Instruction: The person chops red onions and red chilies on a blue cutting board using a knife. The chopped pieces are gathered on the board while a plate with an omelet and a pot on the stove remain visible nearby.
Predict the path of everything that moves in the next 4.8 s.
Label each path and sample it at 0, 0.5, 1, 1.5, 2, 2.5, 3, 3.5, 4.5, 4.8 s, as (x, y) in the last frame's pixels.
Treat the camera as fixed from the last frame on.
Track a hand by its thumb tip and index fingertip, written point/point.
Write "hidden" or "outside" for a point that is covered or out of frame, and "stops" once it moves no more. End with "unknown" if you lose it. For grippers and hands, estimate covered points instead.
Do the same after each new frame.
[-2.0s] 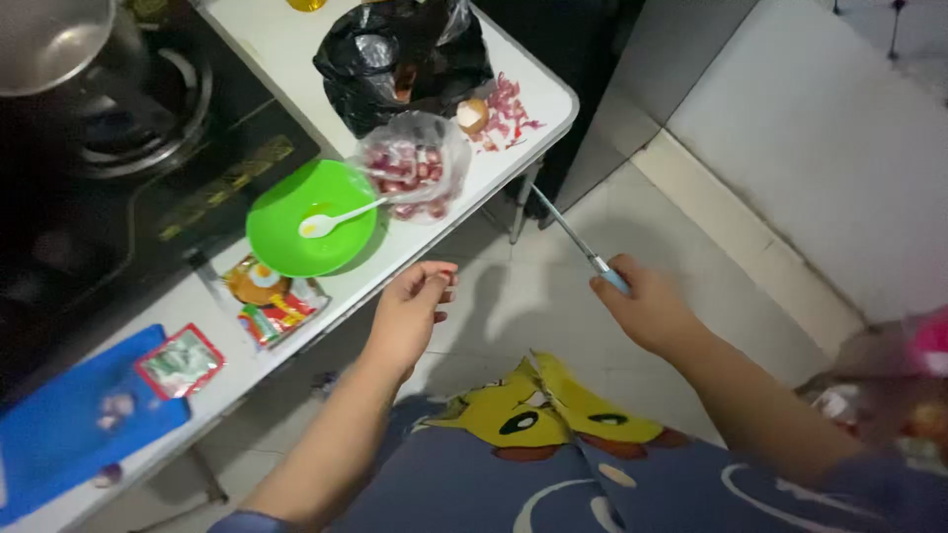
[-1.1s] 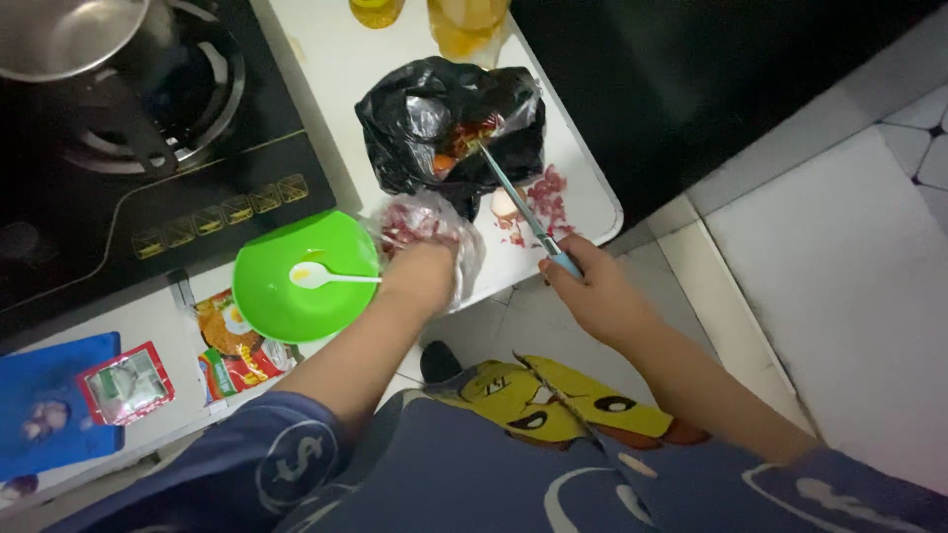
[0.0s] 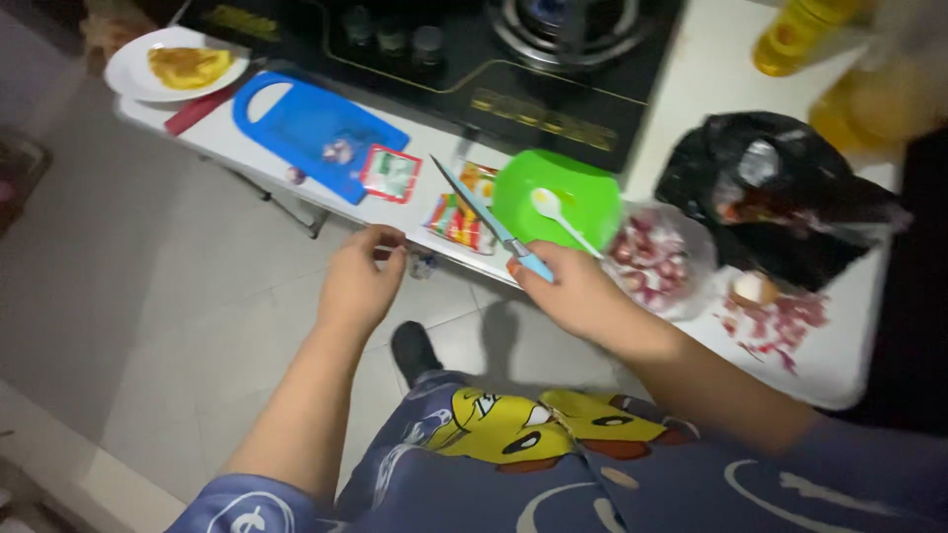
light blue knife: (493, 224) (379, 213) (378, 214) (361, 220) (353, 208) (354, 210) (345, 207) (360, 219) (364, 221) (357, 212)
small peeled shallot: (295, 175) (266, 180) (259, 160) (294, 160) (290, 156) (293, 159) (296, 163) stops
left hand: (401, 253)/(397, 239) (307, 198)/(309, 185) (314, 185)/(313, 169) (334, 183)/(329, 171) (322, 176)/(326, 169) (328, 176)/(329, 174) (329, 181)/(327, 179) stops
right hand: (515, 270)/(514, 271) (386, 248)/(401, 257) (380, 244)/(395, 248) (364, 243)/(376, 243) (360, 234)/(375, 236) (357, 229)/(371, 234) (349, 229)/(363, 228) (363, 244)/(380, 247) stops

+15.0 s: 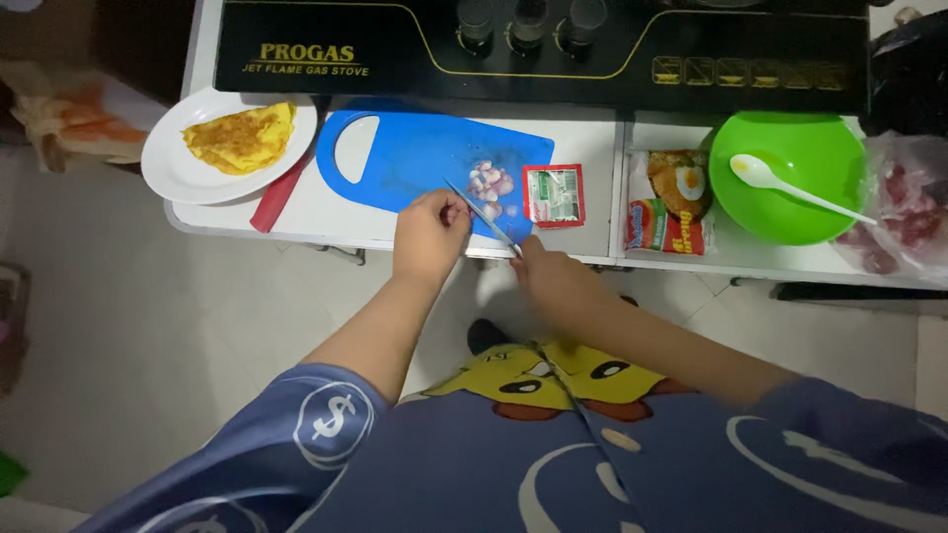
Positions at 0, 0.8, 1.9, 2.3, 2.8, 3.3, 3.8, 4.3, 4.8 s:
right hand: (515, 261)/(533, 260) (509, 257)/(526, 259) (514, 253)/(530, 253) (520, 262)/(536, 263) (509, 253)/(524, 251) (517, 264)/(534, 261) (516, 257)/(530, 250) (502, 247)/(515, 246) (514, 267)/(535, 265)

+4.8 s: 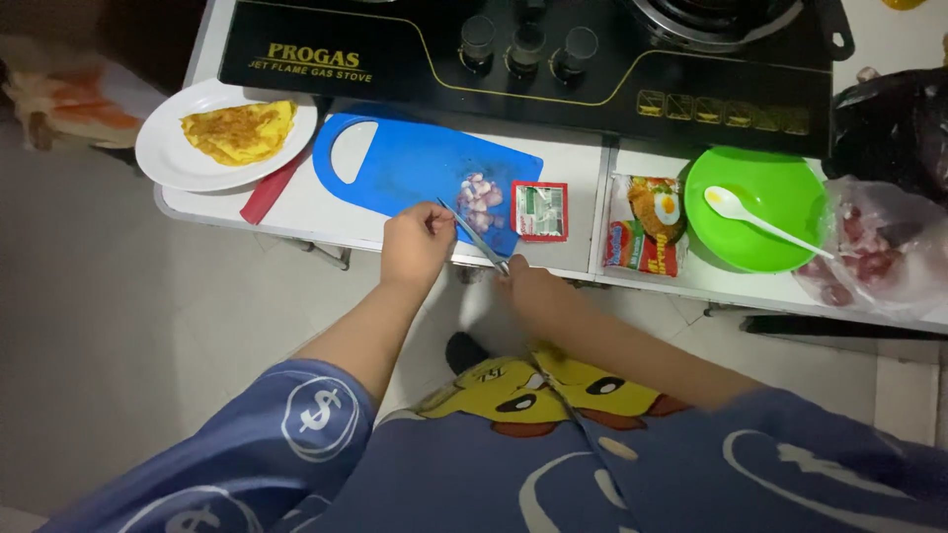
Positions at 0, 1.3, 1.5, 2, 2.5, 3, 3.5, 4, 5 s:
light blue knife: (481, 244) (499, 213) (503, 204) (576, 228) (831, 239) outside outside outside outside
small red shallot with skin: hidden hidden hidden hidden hidden hidden hidden (892, 246) outside
left hand: (450, 223)/(448, 219) (457, 211)/(454, 203) (446, 210)/(442, 200) (465, 223)/(464, 211) (674, 209)/(672, 195) (793, 278)/(786, 276) (848, 277)/(844, 260) (928, 222)/(922, 209) outside
right hand: (498, 280)/(518, 280) (523, 249)/(536, 230) (523, 240)/(541, 224) (591, 262)/(593, 253) (810, 303)/(799, 295) outside outside outside outside

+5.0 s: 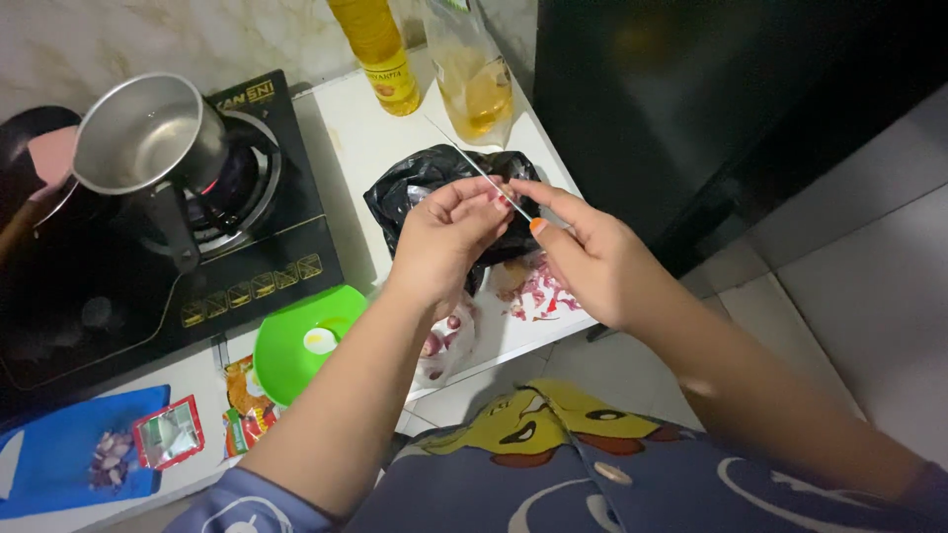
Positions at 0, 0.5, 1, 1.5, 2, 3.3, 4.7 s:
light blue knife: (508, 200) (495, 203) (487, 206) (508, 220) (528, 219) (505, 232) (498, 225)
small red shallot with skin: (499, 200) (491, 210) (490, 220) (490, 216) (471, 219) (476, 225) (464, 207)
left hand: (498, 204)/(501, 184) (490, 212)/(493, 199) (487, 224)/(490, 212) (475, 213)/(491, 206) (452, 222)/(469, 205) (469, 231)/(483, 214) (452, 212)/(466, 196)
right hand: (541, 235)/(515, 193) (518, 230)/(501, 202) (511, 238)/(497, 222) (519, 216)/(498, 228) (538, 218)/(519, 227) (514, 226)/(501, 236) (511, 229)/(485, 204)

